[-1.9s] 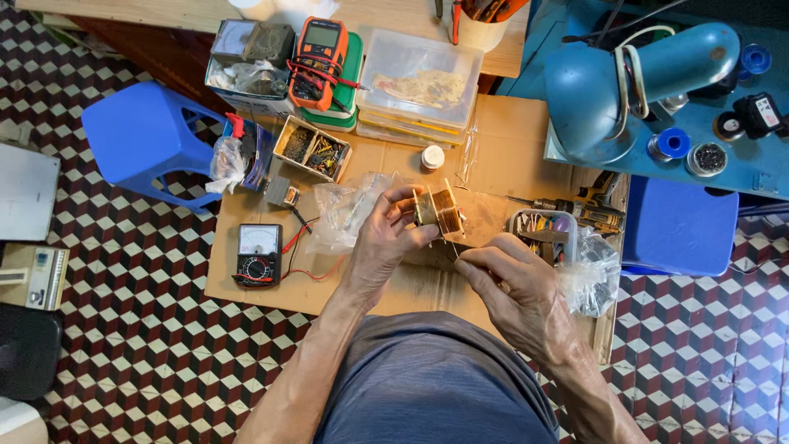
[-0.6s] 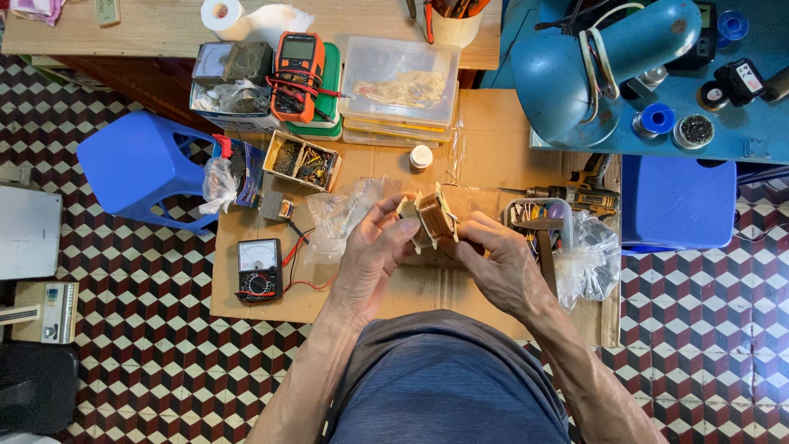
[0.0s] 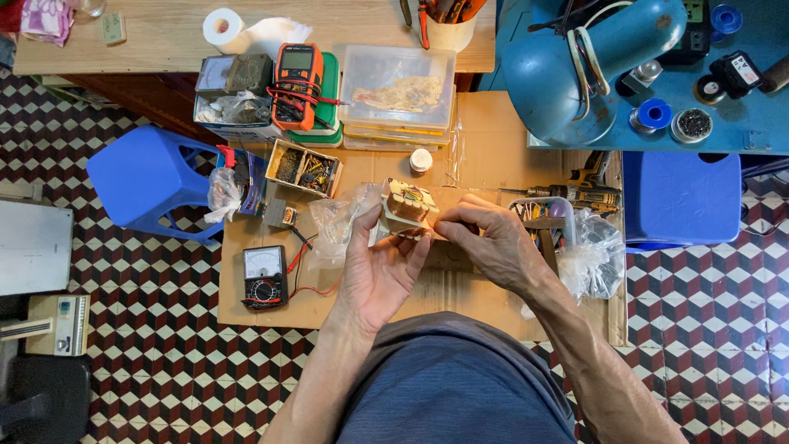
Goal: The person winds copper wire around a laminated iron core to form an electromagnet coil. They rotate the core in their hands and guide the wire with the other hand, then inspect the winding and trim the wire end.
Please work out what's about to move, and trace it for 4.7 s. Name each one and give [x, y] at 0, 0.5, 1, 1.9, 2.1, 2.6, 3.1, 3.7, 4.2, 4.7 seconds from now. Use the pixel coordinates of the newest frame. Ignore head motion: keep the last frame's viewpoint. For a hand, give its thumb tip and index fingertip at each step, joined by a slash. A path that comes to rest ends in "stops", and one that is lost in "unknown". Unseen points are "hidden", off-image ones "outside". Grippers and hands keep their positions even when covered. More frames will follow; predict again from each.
copper-wound coil bobbin: [408, 208] [437, 260] [440, 246] [433, 219] [439, 227] [443, 247] [431, 218] [444, 245] [438, 235] [436, 233]
thin copper wire strand: [433, 228] [439, 224] [436, 224] [445, 245] [466, 238] [441, 207] [444, 254] [440, 212] [436, 202] [437, 209]
left hand: [373, 207]/[415, 214] [415, 261]/[430, 233] [431, 271]/[426, 225] [416, 228]/[409, 199] [420, 242]/[418, 208] [434, 265]/[426, 219] [424, 237]/[411, 199] [434, 262]/[428, 218] [429, 252]/[418, 208] [427, 249]/[416, 204]
right hand: [443, 228]/[439, 225] [445, 210]/[443, 208] [446, 222]/[447, 216] [459, 256]/[458, 249] [463, 239]/[470, 242] [452, 197]/[449, 194] [453, 268]/[455, 260] [449, 204]/[444, 202] [445, 204]/[444, 198] [443, 212]/[445, 205]

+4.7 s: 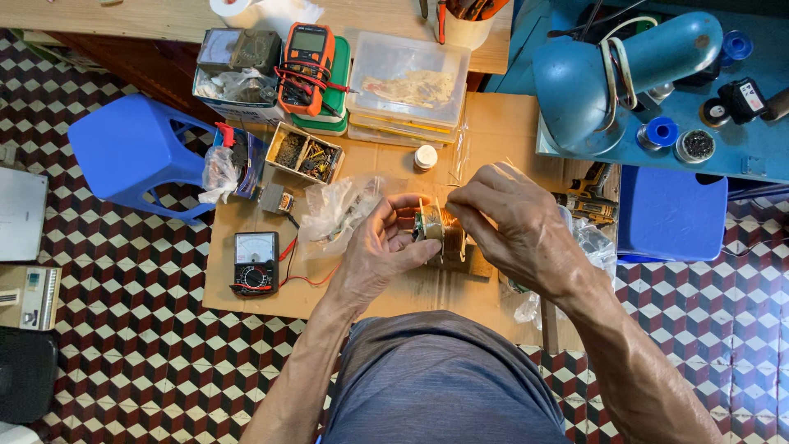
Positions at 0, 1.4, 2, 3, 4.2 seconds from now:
copper-wound coil bobbin: [441, 232] [441, 193] [457, 205] [455, 221] [452, 216]
thin copper wire strand: [448, 207] [449, 242] [454, 242] [465, 191] [466, 184]
left hand: [433, 247]/[422, 201] [424, 198]/[427, 173] [439, 203]/[447, 180] [443, 234]/[445, 195] [442, 224]/[443, 189]
right hand: [454, 211]/[457, 205] [449, 258]/[449, 254] [457, 247]/[455, 234] [478, 181]/[478, 175] [475, 175]/[476, 173]

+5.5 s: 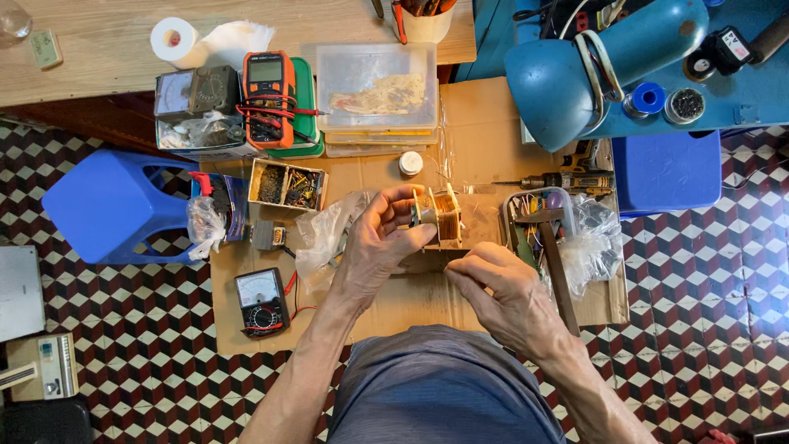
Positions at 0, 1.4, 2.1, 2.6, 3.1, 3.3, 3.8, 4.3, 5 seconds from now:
copper-wound coil bobbin: [438, 216] [423, 222] [448, 251] [445, 248] [438, 239] [444, 243] [441, 244] [453, 250] [455, 239]
thin copper wire strand: [444, 259] [454, 259] hidden hidden [459, 266] [455, 271] [457, 267] [463, 223] [464, 265]
left hand: [428, 230]/[418, 191] [421, 252]/[397, 207] [446, 282]/[438, 254] [432, 285]/[439, 255] [424, 275]/[428, 248] [427, 279]/[431, 249] [426, 280]/[429, 260] [433, 283]/[442, 259] [442, 269]/[436, 222]
right hand: [453, 278]/[453, 271] [475, 302]/[465, 277] [468, 277]/[468, 237] [471, 290]/[477, 212] [477, 282]/[472, 264] [473, 287]/[467, 271] [477, 285]/[472, 267] [478, 230]/[473, 217] [472, 278]/[468, 268]

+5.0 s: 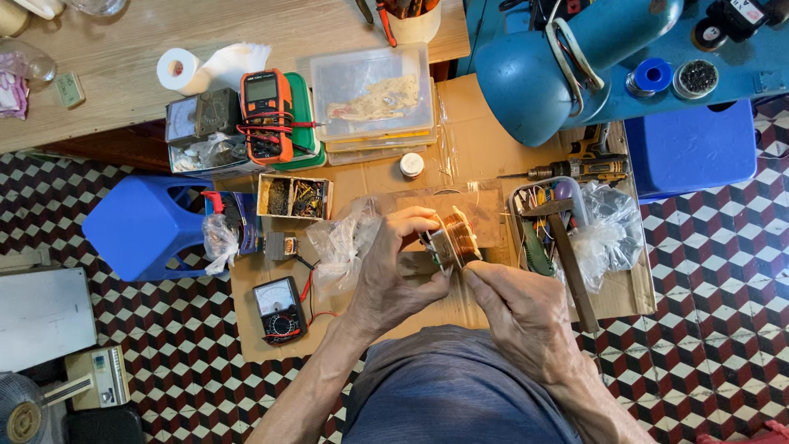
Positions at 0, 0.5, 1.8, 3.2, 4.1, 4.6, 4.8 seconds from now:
copper-wound coil bobbin: [452, 241] [450, 232] [447, 234] [436, 240] [445, 234] stops
left hand: [443, 270]/[430, 225] [450, 263]/[431, 212] [425, 243]/[424, 214] [429, 264]/[421, 216] [438, 256]/[424, 209] stops
right hand: [471, 279]/[467, 269] [473, 270]/[470, 262] [468, 265]/[463, 280] [460, 267]/[461, 259] [466, 279]/[464, 271] [463, 277]/[459, 273] [463, 273]/[458, 267]

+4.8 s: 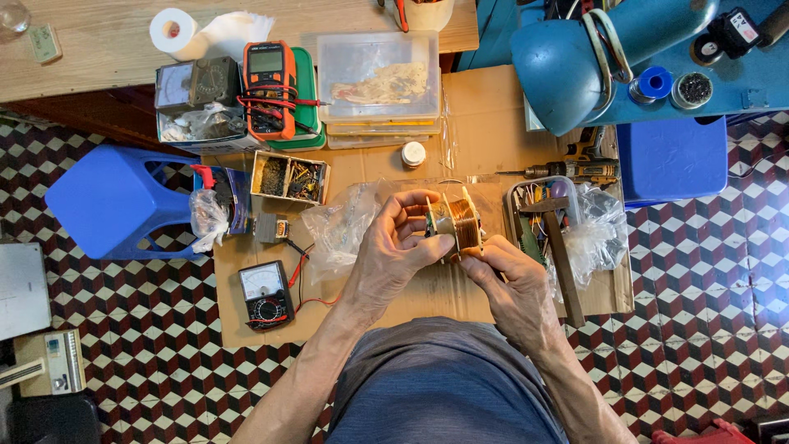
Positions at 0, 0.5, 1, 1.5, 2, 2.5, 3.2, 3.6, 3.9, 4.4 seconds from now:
copper-wound coil bobbin: [454, 224] [461, 250] [459, 254] [448, 231] [451, 213] [464, 218] [464, 266] [489, 260] [501, 247] [476, 195]
thin copper wire strand: [461, 257] [458, 218] [457, 205] [464, 215] [457, 249] [465, 254] [469, 210] [494, 216] [518, 223] [501, 249]
left hand: [447, 241]/[435, 199] [450, 278]/[445, 223] [450, 277]/[445, 217] [443, 250]/[432, 203] [440, 230]/[430, 185] [449, 237]/[445, 190] [451, 291]/[450, 234] [483, 284]/[474, 228] [494, 270]/[477, 221] [473, 212]/[449, 169]
right hand: [466, 261]/[460, 256] [470, 215]/[460, 211] [470, 199]/[464, 193] [476, 227]/[475, 215] [469, 265]/[467, 255] [472, 270]/[472, 256] [481, 199]/[480, 194] [503, 212]/[505, 204] [534, 226]/[534, 216] [520, 270]/[518, 263]

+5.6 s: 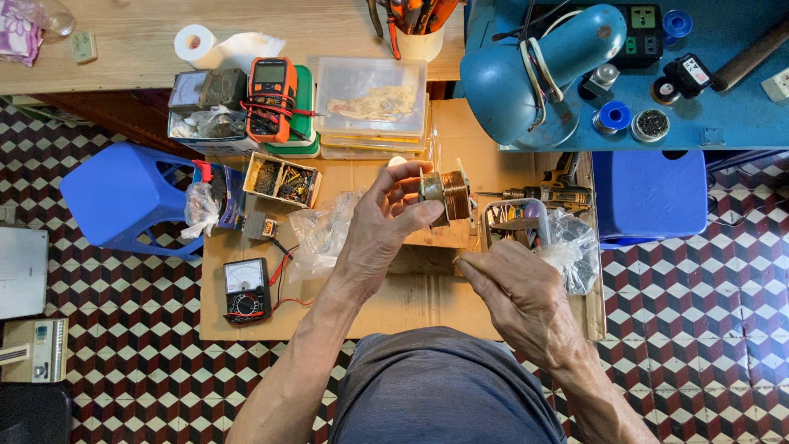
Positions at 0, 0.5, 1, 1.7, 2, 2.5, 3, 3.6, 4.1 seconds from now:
copper-wound coil bobbin: [446, 196] [444, 200] [451, 249] [430, 209] [437, 215] [436, 226] [428, 205] [420, 207] [435, 223]
thin copper wire strand: [455, 247] [448, 238] [449, 199] [443, 244] [451, 242] [446, 199] [445, 245] [440, 237] [460, 221]
left hand: [436, 210]/[430, 169] [431, 215]/[425, 174] [440, 261]/[439, 215] [418, 215]/[411, 185] [421, 225]/[420, 189] [424, 233]/[421, 197] [418, 213]/[409, 183] [389, 205]/[401, 186] [402, 214]/[422, 204]
right hand: [465, 272]/[464, 265] [457, 254]/[457, 252] [461, 186]/[455, 181] [455, 268]/[453, 262] [449, 234]/[458, 247] [454, 199]/[456, 200] [456, 261]/[459, 259] [451, 248]/[449, 242] [460, 231]/[453, 230]

